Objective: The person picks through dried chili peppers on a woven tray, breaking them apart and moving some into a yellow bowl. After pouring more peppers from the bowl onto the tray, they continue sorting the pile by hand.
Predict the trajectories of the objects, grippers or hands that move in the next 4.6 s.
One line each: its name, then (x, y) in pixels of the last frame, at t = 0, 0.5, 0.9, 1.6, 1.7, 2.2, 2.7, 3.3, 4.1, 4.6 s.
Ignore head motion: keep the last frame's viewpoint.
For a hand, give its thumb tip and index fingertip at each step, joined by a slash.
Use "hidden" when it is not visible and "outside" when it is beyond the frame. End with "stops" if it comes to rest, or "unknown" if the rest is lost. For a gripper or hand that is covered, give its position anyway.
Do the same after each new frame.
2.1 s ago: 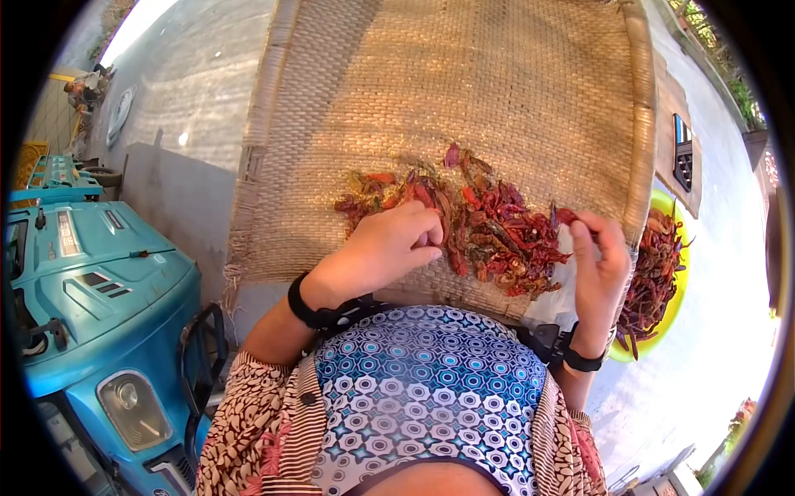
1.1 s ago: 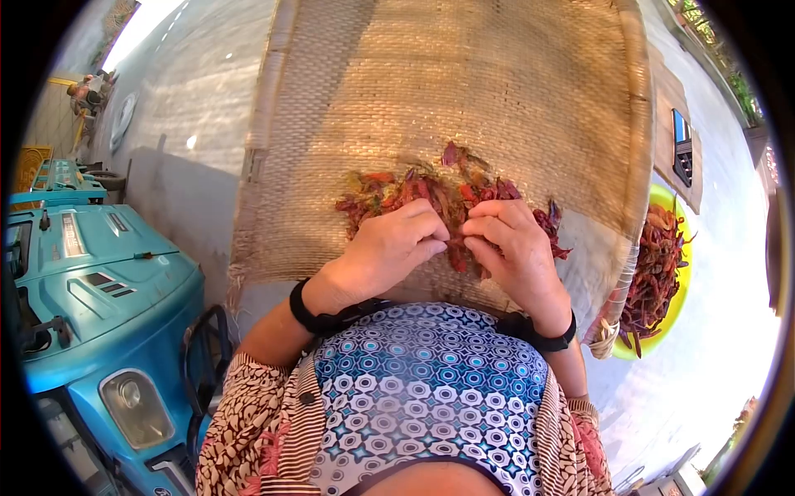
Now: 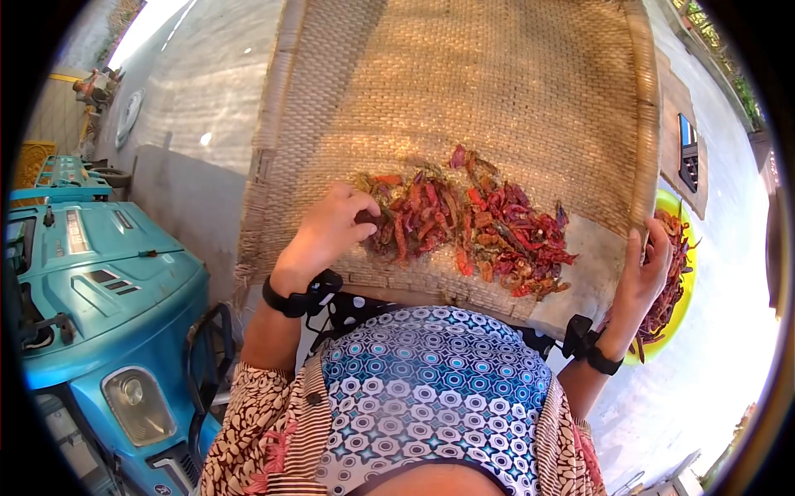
brownish red dried chili: hidden hidden hidden (529, 230) (601, 208) hidden hidden hidden hidden hidden
curved orange-red dried chili: (400, 236) (400, 236) (400, 236) (400, 236) (400, 236) (424, 222) (478, 245) hidden hidden hidden
orange-red dried chili: hidden hidden hidden hidden hidden hidden hidden hidden (487, 237) (513, 232)
left hand: (371, 227)/(372, 214) (376, 221)/(377, 212) (384, 235)/(383, 221) (417, 230)/(419, 212) (387, 228)/(396, 207) (403, 230)/(398, 217) (460, 258)/(457, 235) (383, 196)/(380, 182) (481, 249)/(476, 239) (477, 226)/(477, 218)
right hand: (636, 231)/(648, 219) (583, 224)/(587, 212) (539, 226)/(538, 214) (529, 236)/(534, 221) (605, 232)/(608, 222) (601, 239)/(615, 216) (498, 247)/(502, 238) (661, 250)/(674, 240) (490, 248)/(489, 225) (529, 235)/(528, 225)

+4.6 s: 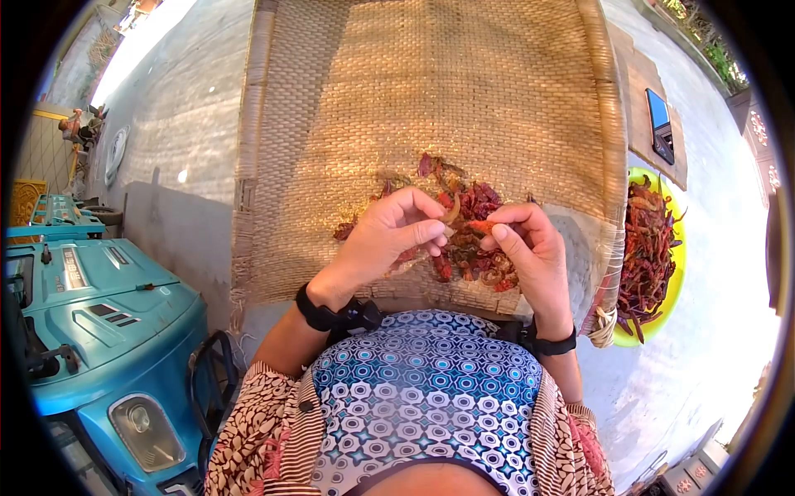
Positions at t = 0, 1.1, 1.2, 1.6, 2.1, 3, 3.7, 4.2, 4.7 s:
bright red dried chili: (442, 268) (444, 268) (447, 267) (467, 257) hidden hidden hidden hidden hidden
dark red dried chili: hidden hidden hidden hidden hidden hidden hidden (429, 225) (589, 200)
left hand: (442, 226)/(442, 219) (432, 268)/(444, 259) (437, 267)/(447, 257) (459, 262)/(463, 248) (378, 215)/(390, 202) (434, 243)/(435, 212) (410, 222)/(407, 202) (423, 229)/(414, 222) (387, 224)/(388, 207)
right hand: (496, 228)/(494, 219) (670, 244)/(686, 242) (663, 245)/(683, 241) (473, 267)/(477, 251) (667, 239)/(681, 235) (477, 236)/(477, 229) (584, 215)/(593, 199) (438, 237)/(445, 196) (594, 212)/(598, 199)

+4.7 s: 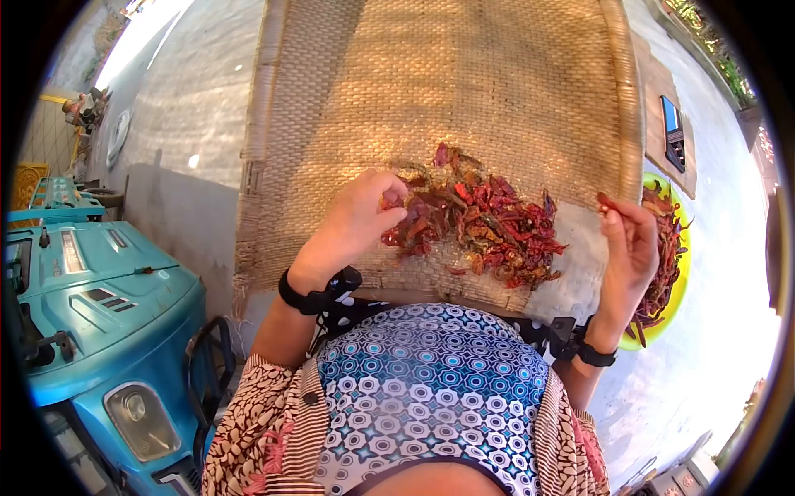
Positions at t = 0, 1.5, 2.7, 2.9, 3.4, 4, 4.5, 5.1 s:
left hand: (401, 213)/(403, 196) (415, 201)/(413, 194) (427, 229)/(425, 219) (459, 229)/(465, 211) (506, 256)/(510, 241) (489, 224)/(489, 211) (498, 237)/(499, 225) (500, 233)/(499, 220)
right hand: (611, 214)/(616, 202) (460, 204)/(467, 202) (535, 258)/(547, 248) (524, 263)/(536, 254) (519, 257)/(527, 253) (646, 243)/(654, 237) (540, 243)/(542, 231) (549, 247)/(555, 225)

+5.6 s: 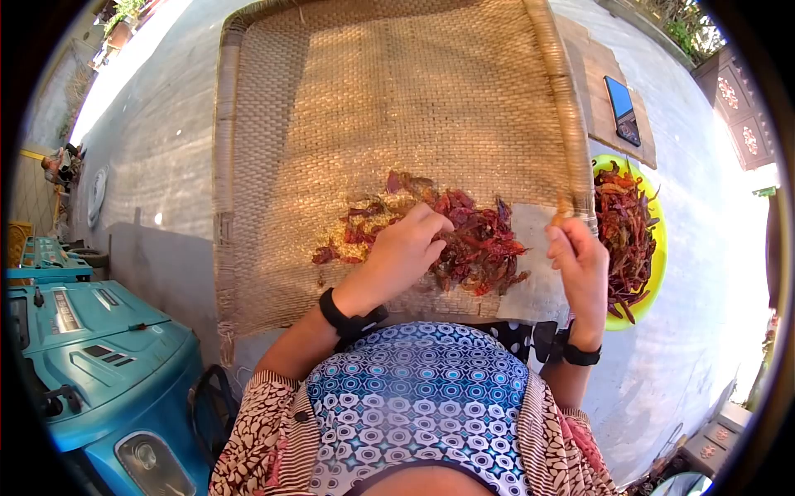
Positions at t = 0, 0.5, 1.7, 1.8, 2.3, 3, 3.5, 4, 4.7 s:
slender red dried chili: hidden hidden hidden hidden (510, 248) (478, 259) hidden hidden hidden
left hand: (445, 244)/(447, 230) (440, 242)/(439, 233) (457, 275)/(461, 258) (454, 268)/(456, 253) (447, 253)/(446, 240) (462, 257)/(467, 245) (450, 228)/(455, 221) (459, 244)/(464, 230) (429, 220)/(432, 206)
right hand: (551, 230)/(552, 238) (487, 250)/(485, 236) (613, 222)/(626, 210) (579, 239)/(590, 221) (520, 255)/(520, 241) (491, 265)/(486, 254) (559, 234)/(565, 215) (494, 256)/(500, 246) (495, 233)/(500, 214)

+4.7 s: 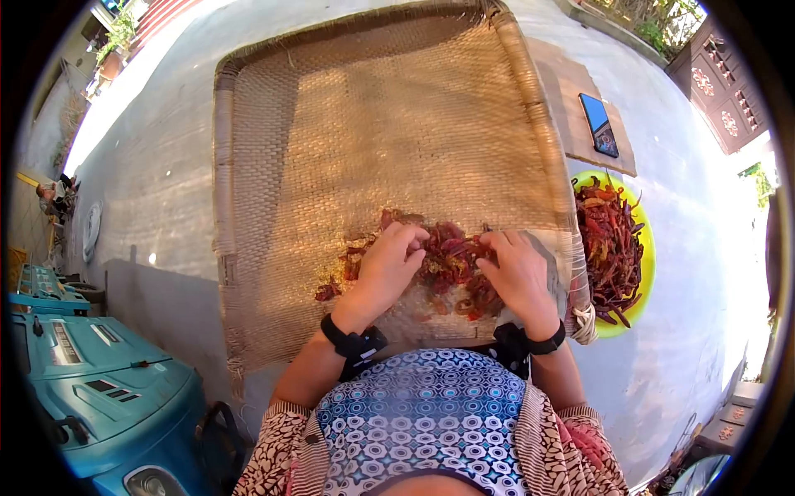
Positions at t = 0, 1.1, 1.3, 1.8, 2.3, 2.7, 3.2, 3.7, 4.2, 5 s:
brown shriveled chili: hidden hidden hidden (496, 287) (510, 269) hidden hidden hidden hidden hidden
left hand: (422, 254)/(424, 240) (477, 291)/(479, 273) (480, 306)/(486, 292) (479, 311)/(481, 299) (476, 321)/(477, 299) (470, 302)/(472, 297) (469, 285)/(474, 271) (460, 302)/(470, 287) (460, 279)/(464, 265) (447, 269)/(441, 262)
right hand: (485, 260)/(488, 242) (533, 250)/(531, 247) (603, 235)/(610, 224) (502, 298)/(498, 285) (524, 280)/(529, 270) (535, 268)/(547, 245) (521, 273)/(523, 261) (516, 310)/(510, 297) (605, 255)/(617, 239) (595, 256)/(599, 246)

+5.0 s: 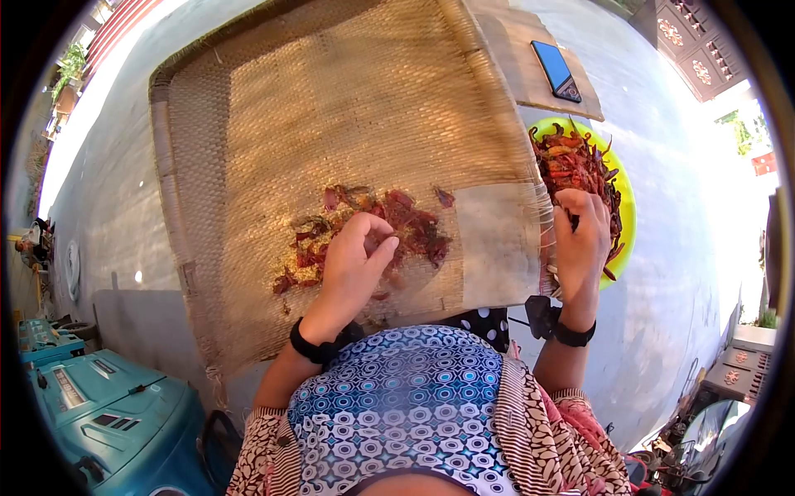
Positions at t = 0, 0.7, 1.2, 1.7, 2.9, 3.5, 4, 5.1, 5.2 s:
left hand: (395, 242)/(388, 235) (389, 247)/(385, 235) (396, 265)/(395, 248) (402, 265)/(398, 257) (377, 267)/(375, 248) (335, 294)/(325, 270) (340, 282)/(333, 277) (381, 246)/(374, 236) (383, 246)/(376, 238)
right hand: (562, 207)/(565, 196) (505, 221)/(503, 207) (448, 243)/(448, 225) (411, 271)/(411, 257) (405, 256)/(393, 236) (588, 191)/(600, 176) (443, 235)/(438, 217) (565, 197)/(575, 183) (535, 203)/(541, 186)

